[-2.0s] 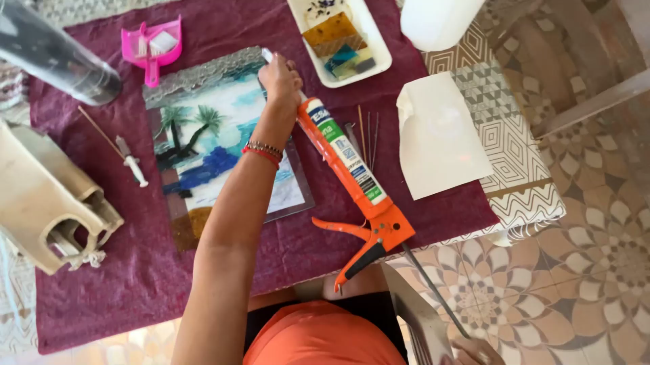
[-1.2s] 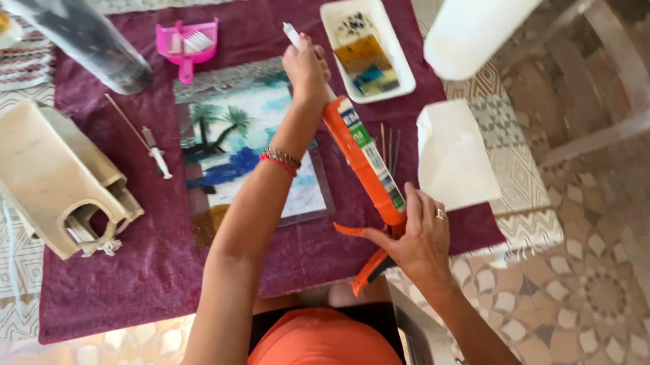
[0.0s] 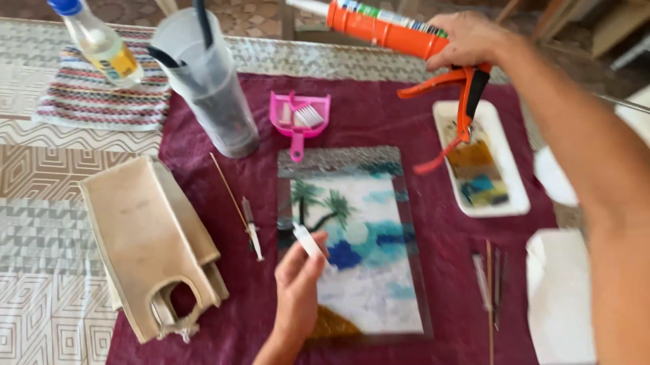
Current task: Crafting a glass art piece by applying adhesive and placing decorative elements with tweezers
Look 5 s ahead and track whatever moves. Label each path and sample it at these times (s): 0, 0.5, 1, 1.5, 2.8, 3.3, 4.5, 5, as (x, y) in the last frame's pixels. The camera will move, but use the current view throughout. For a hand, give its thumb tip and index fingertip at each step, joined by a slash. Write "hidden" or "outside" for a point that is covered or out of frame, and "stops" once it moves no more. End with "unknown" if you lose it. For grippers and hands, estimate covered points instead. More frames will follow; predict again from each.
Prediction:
orange caulking gun: (411, 41) (330, 50) (324, 64) (321, 59) stops
syringe barrel filled with white adhesive: (309, 243) (318, 243) (305, 244) (304, 231) (329, 250) (335, 254) (340, 259) (339, 261)
clear syringe plunger with black tip: (481, 281) (481, 281) (481, 281) (481, 281) (373, 272) (367, 275) stops
left hand: (320, 257)/(323, 238) (323, 263)/(333, 251) (305, 263)/(318, 246) (289, 238)/(292, 234) (328, 239)/(334, 235) (339, 247)/(335, 240) (347, 250)/(341, 251) (349, 253)/(342, 252)
right hand: (428, 73)/(427, 44) (346, 69)/(334, 43) (340, 78)/(326, 48) (416, 166)/(410, 153) (372, 278)/(372, 265) (368, 278)/(370, 273) (367, 283)/(368, 271) (367, 281)/(365, 277)

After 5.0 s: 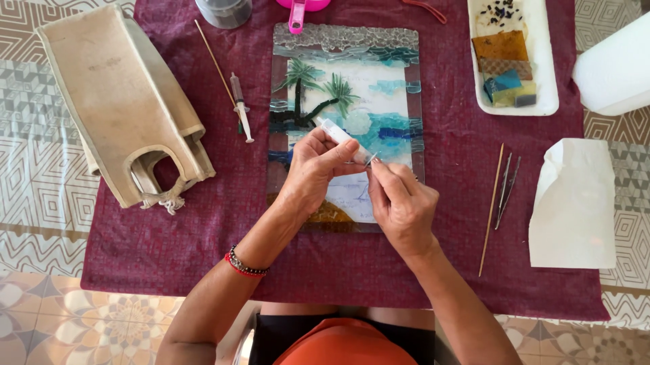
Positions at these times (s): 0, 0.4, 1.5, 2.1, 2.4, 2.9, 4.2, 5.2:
syringe barrel filled with white adhesive: (343, 140) (347, 137) (346, 143) (428, 161) (445, 175) stops
clear syringe plunger with black tip: (374, 162) (379, 164) (372, 173) (434, 188) (461, 216) stops
white paper towel roll: (614, 71) (614, 71) (614, 71) (614, 71) (614, 71) (614, 71) outside hidden
left hand: (355, 139)/(347, 142) (359, 144)/(350, 143) (360, 154)/(353, 145) (382, 114)/(415, 99) (495, 84)/(532, 90) (572, 147)/(597, 153) outside unknown
right hand: (373, 168)/(371, 162) (374, 169)/(373, 166) (368, 176)/(384, 169) (435, 190)/(443, 180) (536, 172)/(541, 165) (594, 267)/(638, 270) outside (649, 102)/(633, 107)

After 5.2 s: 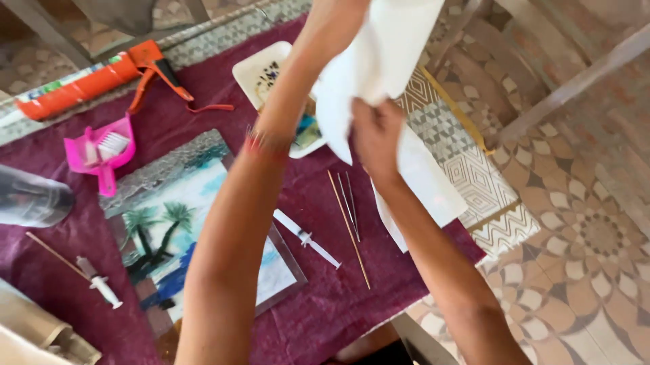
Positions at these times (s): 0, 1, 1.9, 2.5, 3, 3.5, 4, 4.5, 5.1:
syringe barrel filled with white adhesive: (290, 225) (290, 225) (290, 225) (290, 225) (290, 225) (287, 227) (303, 186) (300, 201) (304, 200)
clear syringe plunger with black tip: (323, 253) (323, 253) (323, 253) (323, 253) (323, 253) (313, 250) (319, 212) (313, 228) (318, 239)
white paper towel sheet: (347, 91) (248, 291) (254, 305) outside (268, 362) (241, 347) (114, 331) outside outside
right hand: (359, 110)/(353, 119) (264, 276)/(262, 266) (289, 255)/(258, 252) (306, 322)/(300, 340) (301, 337)/(294, 319) (302, 272)/(301, 261) (312, 229)/(309, 218) (293, 245)/(292, 236) (293, 248)/(292, 239)

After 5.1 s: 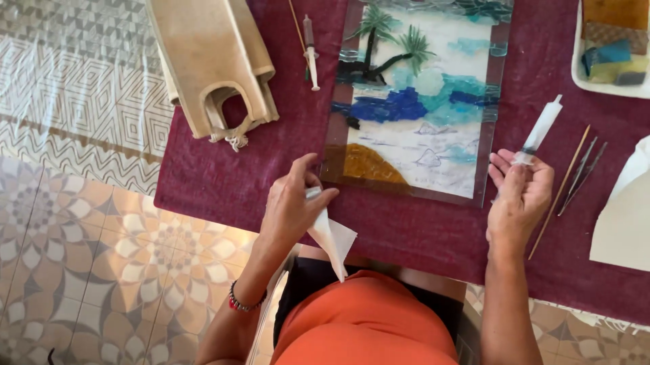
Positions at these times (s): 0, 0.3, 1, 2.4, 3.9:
syringe barrel filled with white adhesive: (541, 129) (542, 131) (542, 130) (533, 123) (571, 120)
clear syringe plunger with black tip: (513, 174) (505, 179) (499, 185) (524, 160) (559, 158)
white paper towel sheet: (331, 235) (322, 233) (318, 225) hidden outside
left hand: (332, 192)/(314, 156) (306, 177)/(305, 157) (305, 171)/(303, 169) unknown
right hand: (520, 165)/(521, 156) (518, 170)/(521, 161) (517, 168)/(521, 160) (513, 167)/(527, 159) (518, 168)/(546, 147)

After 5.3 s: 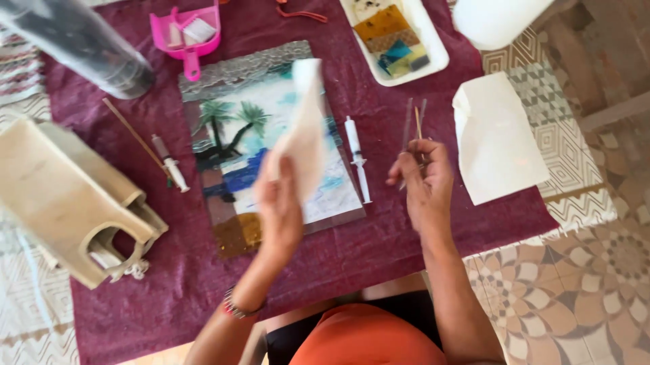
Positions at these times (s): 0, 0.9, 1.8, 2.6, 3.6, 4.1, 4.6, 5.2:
white paper towel sheet: (303, 137) (365, 135) (268, 121) (333, 177) (323, 181) (305, 163) (309, 182) (314, 176)
metal tweezers: (413, 132) (345, 149) (361, 169) (324, 195) (333, 190) (326, 195) (340, 183) (329, 184)
left hand: (286, 159)/(301, 149) (344, 152)/(354, 152) (254, 123)/(266, 120) (326, 184)/(336, 174) (313, 186)/(325, 186) (302, 164)/(313, 164) (304, 181)/(316, 173) (320, 181)/(335, 180)
right hand: (403, 154)/(408, 148) (350, 173)/(356, 164) (356, 194)/(358, 192) (332, 192)/(333, 223) (341, 209)/(351, 210) (333, 217)/(340, 216) (350, 198)/(348, 190) (342, 210)/(337, 203)

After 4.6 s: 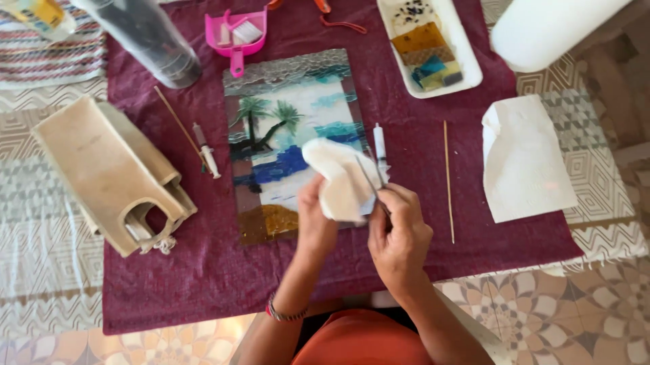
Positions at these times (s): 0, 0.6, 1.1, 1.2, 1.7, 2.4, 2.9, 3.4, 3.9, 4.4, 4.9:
white paper towel sheet: (341, 177) (346, 173) (348, 173) (344, 170) (337, 160) (335, 166) (387, 170) (440, 159) (411, 173) stops
metal tweezers: (372, 180) (361, 181) (361, 185) (354, 187) (347, 192) (375, 194) (458, 181) (479, 158) (444, 202) (380, 218) (385, 215)
left hand: (336, 177)/(347, 171) (350, 179)/(365, 180) (355, 183)/(365, 183) (349, 181)/(361, 181) (339, 169)/(349, 176) (335, 167)/(339, 151) (381, 188)/(377, 162) (405, 226)/(389, 192) (255, 272)/(264, 258) (207, 231)/(193, 212) (223, 199)/(213, 182)
right hand: (379, 197)/(378, 188) (369, 207)/(365, 201) (364, 211)/(371, 203) (361, 212)/(366, 204) (359, 218)/(361, 213) (375, 225)/(377, 227) (417, 187)/(426, 194) (453, 154)/(476, 155) (429, 183)/(432, 197) (363, 215)/(376, 218) (371, 212)/(384, 215)

